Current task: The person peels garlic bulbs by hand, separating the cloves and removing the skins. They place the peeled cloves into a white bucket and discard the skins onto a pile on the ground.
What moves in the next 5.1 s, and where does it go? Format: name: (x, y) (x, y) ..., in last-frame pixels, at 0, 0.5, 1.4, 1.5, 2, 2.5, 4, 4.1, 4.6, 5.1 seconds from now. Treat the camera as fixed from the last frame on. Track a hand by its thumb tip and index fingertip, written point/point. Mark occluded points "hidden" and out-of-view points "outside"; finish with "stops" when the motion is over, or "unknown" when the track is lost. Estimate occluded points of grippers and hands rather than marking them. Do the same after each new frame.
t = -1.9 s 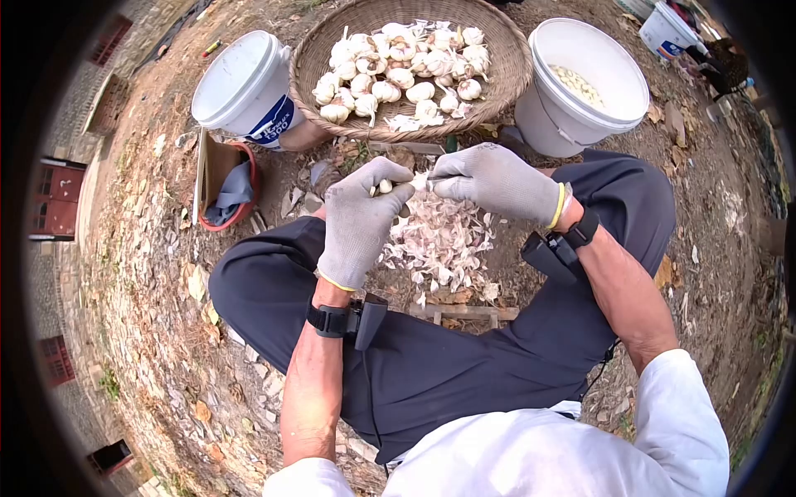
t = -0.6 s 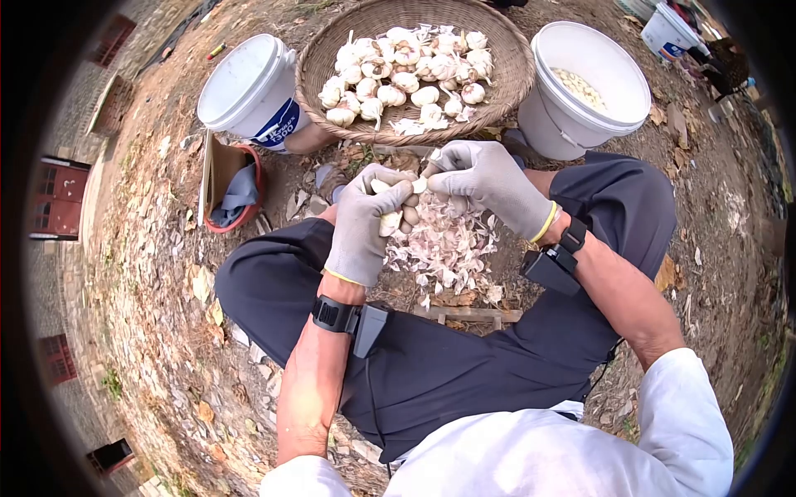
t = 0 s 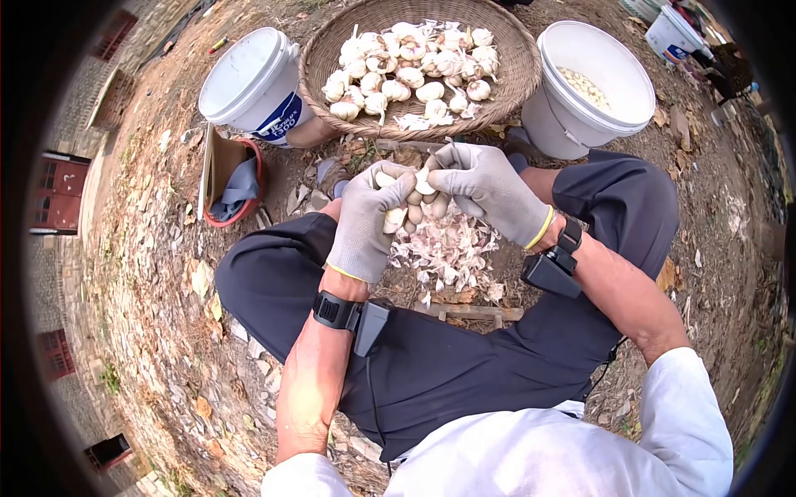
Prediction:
partial garlic bulb: (393, 217) (394, 210) (424, 177) hidden hidden hidden hidden hidden (404, 209) (388, 188)
small paring knife: (453, 150) (463, 148) (467, 144) (468, 144) (470, 142) (466, 147) (492, 170) (506, 157) (518, 106) (413, 166)
garlic clove: (424, 183) (435, 175) (453, 179) (455, 180) (465, 182) (464, 188) (474, 172) (490, 148) hidden hidden
garlic clove: hidden hidden hidden hidden (437, 169) (440, 181) (465, 163) (484, 139) hidden hidden
left hand: (409, 172)/(414, 181) (404, 165)/(407, 173) (427, 190)/(425, 160) (429, 190)/(428, 158) (435, 181)/(436, 188) (434, 196)/(437, 202) (409, 180)/(413, 189) (412, 187)/(417, 187) (403, 157)/(421, 177) (366, 142)/(398, 150)
right hand: (433, 177)/(430, 178) (444, 171)/(429, 165) (426, 180)/(429, 181) (429, 176)/(433, 182) (445, 158)/(443, 168) (446, 163)/(442, 174) (479, 139)/(456, 155) (507, 113)/(479, 123) (509, 107)/(495, 100) (408, 197)/(416, 167)

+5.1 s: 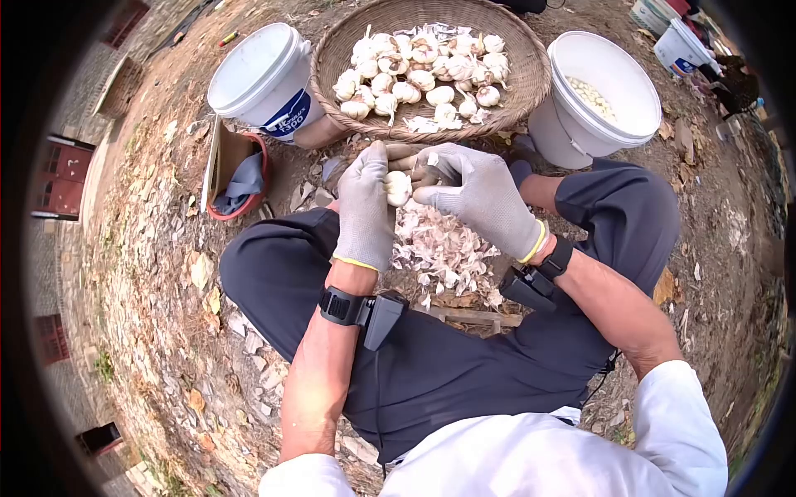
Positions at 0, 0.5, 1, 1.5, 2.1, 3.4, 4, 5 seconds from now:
partial garlic bulb: (397, 189) (414, 164) (420, 167) (435, 167) (448, 172) (429, 194) (427, 201) (413, 194)
small paring knife: (423, 168) (427, 156) (439, 155) (450, 147) (469, 145) (470, 143) (464, 150) (460, 149)
left hand: (377, 142)/(408, 151) (402, 146)/(428, 139) (438, 181)/(423, 144) (445, 179)/(428, 174) (438, 192)/(431, 169) (426, 188)/(440, 153) (441, 177)/(441, 167) (422, 164)/(426, 167)
right hand: (417, 198)/(426, 168) (428, 172)/(428, 170) (430, 166)/(432, 168) (438, 155)/(435, 169) (446, 153)/(445, 177) (445, 155)/(444, 179) (442, 164)/(443, 190) (439, 184)/(433, 169)

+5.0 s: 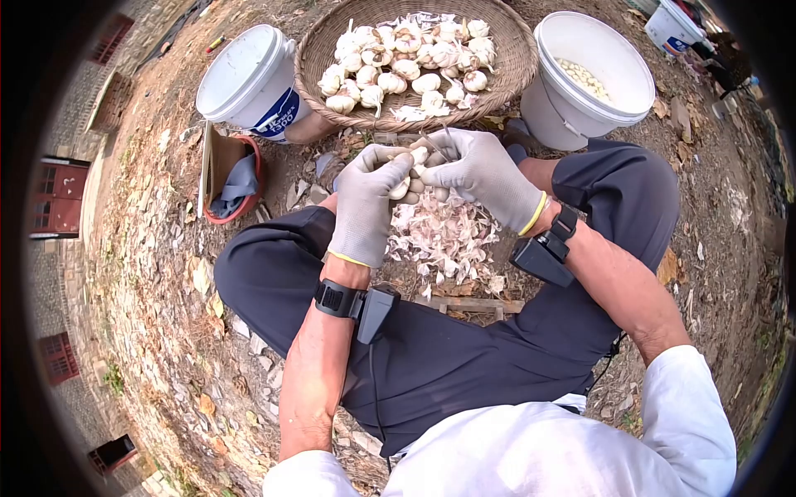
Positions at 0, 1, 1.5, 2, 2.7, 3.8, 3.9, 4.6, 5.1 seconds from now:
partial garlic bulb: (400, 184) (392, 187) (391, 181) (379, 193) (378, 211) (375, 224) (375, 224) (372, 208) (382, 209)
small paring knife: (445, 135) (463, 132) (473, 164) (470, 162) (431, 180) (435, 202) (435, 201) (433, 170) (442, 141)
garlic clove: (419, 155) (413, 155) (408, 159) (404, 163) (411, 190) (416, 210) (418, 209) (404, 181) (411, 182)
left hand: (407, 152)/(412, 156) (402, 154)/(405, 151) (397, 156)/(400, 148) (388, 159)/(396, 156) (398, 187)/(397, 185) (400, 200)/(405, 202) (402, 199)/(406, 201) (386, 175)/(392, 177) (394, 173)/(400, 174)
right hand: (425, 171)/(420, 157) (441, 164)/(434, 165) (444, 134)/(438, 167) (452, 127)/(440, 167) (437, 189)/(448, 191) (451, 215)/(452, 214) (448, 216)/(448, 217) (429, 194)/(438, 193) (423, 174)/(421, 176)

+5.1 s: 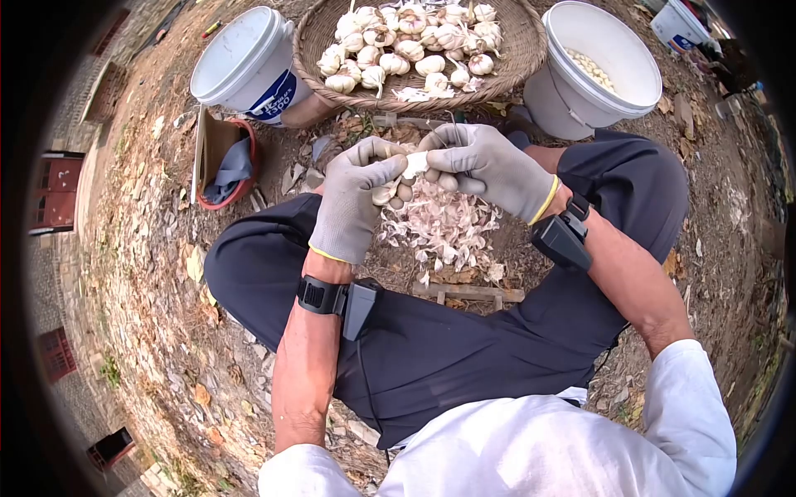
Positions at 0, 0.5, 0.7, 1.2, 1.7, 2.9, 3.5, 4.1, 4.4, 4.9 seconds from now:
partial garlic bulb: (384, 193) (390, 187) (391, 183) (422, 175) hidden (397, 174) (398, 164) (406, 138) (410, 137) (414, 142)
small paring knife: (449, 122) (451, 120) (461, 120) (465, 123) (476, 135) (551, 58) (415, 133) (442, 115) stops
garlic clove: (415, 164) (414, 154) (417, 149) (426, 149) (447, 142) hidden hidden hidden hidden hidden
left hand: (398, 154)/(403, 156) (401, 149)/(405, 155) (400, 143)/(407, 150) (417, 163)/(416, 163) (426, 185)/(420, 189) (387, 130)/(414, 143) (390, 121)/(413, 126) (419, 138)/(419, 129) (427, 141)/(422, 125) (425, 144)/(418, 130)
right hand: (429, 156)/(426, 158) (423, 153)/(423, 153) (431, 145)/(428, 146) (437, 140)/(434, 152) (450, 133)/(436, 153) (527, 56)/(507, 49) (406, 157)/(415, 156) (423, 130)/(422, 129) (423, 123)/(423, 131) (423, 118)/(425, 131)

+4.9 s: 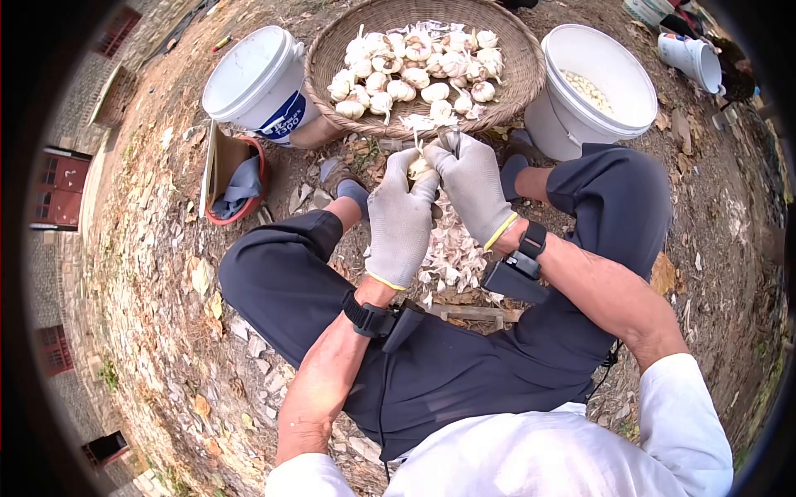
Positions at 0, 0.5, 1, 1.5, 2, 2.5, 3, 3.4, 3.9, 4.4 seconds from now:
partial garlic bulb: (420, 169) (422, 171) (416, 166) (410, 169) (417, 175) (427, 174) (419, 176) (404, 174) (418, 181) (417, 176)
small paring knife: (446, 140) (447, 143) (461, 132) (429, 157) (432, 154) (442, 150) (461, 145) (456, 145) (440, 152) (458, 148)
left hand: (431, 172)/(424, 158) (429, 171)/(424, 162) (417, 171)/(408, 148) (416, 178)/(406, 158) (426, 183)/(413, 160) (420, 195)/(424, 165) (417, 183)/(418, 163) (408, 173)/(400, 159) (419, 187)/(412, 170) (418, 177)/(409, 157)
right hand: (429, 147)/(430, 159) (428, 149)/(427, 160) (433, 137)/(434, 142) (425, 169)/(430, 158) (431, 167)/(436, 161) (432, 175)/(432, 180) (441, 169)/(433, 169) (431, 168)/(432, 172) (425, 180)/(427, 188) (432, 173)/(428, 175)

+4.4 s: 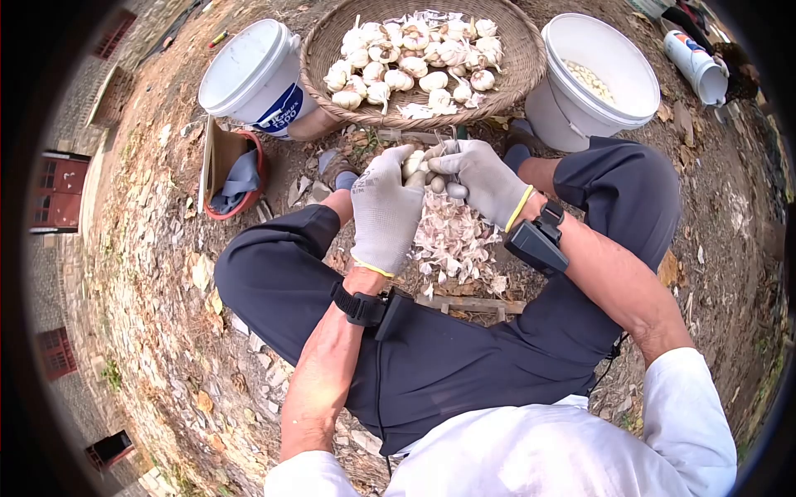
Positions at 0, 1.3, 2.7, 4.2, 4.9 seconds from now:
partial garlic bulb: (415, 165) (403, 171) (407, 179) hidden (414, 164)
small paring knife: (456, 137) (464, 137) (456, 141) (501, 150) (485, 112)
garlic clove: hidden (428, 172) (421, 169) (480, 136) hidden
left hand: (416, 167)/(407, 146) (412, 172)/(411, 162) (414, 173)/(410, 178) (397, 162)/(391, 169) (422, 170)/(410, 140)
right hand: (431, 162)/(427, 164) (436, 162)/(428, 165) (426, 158)/(423, 167) (518, 81)/(480, 94) (458, 129)/(454, 127)

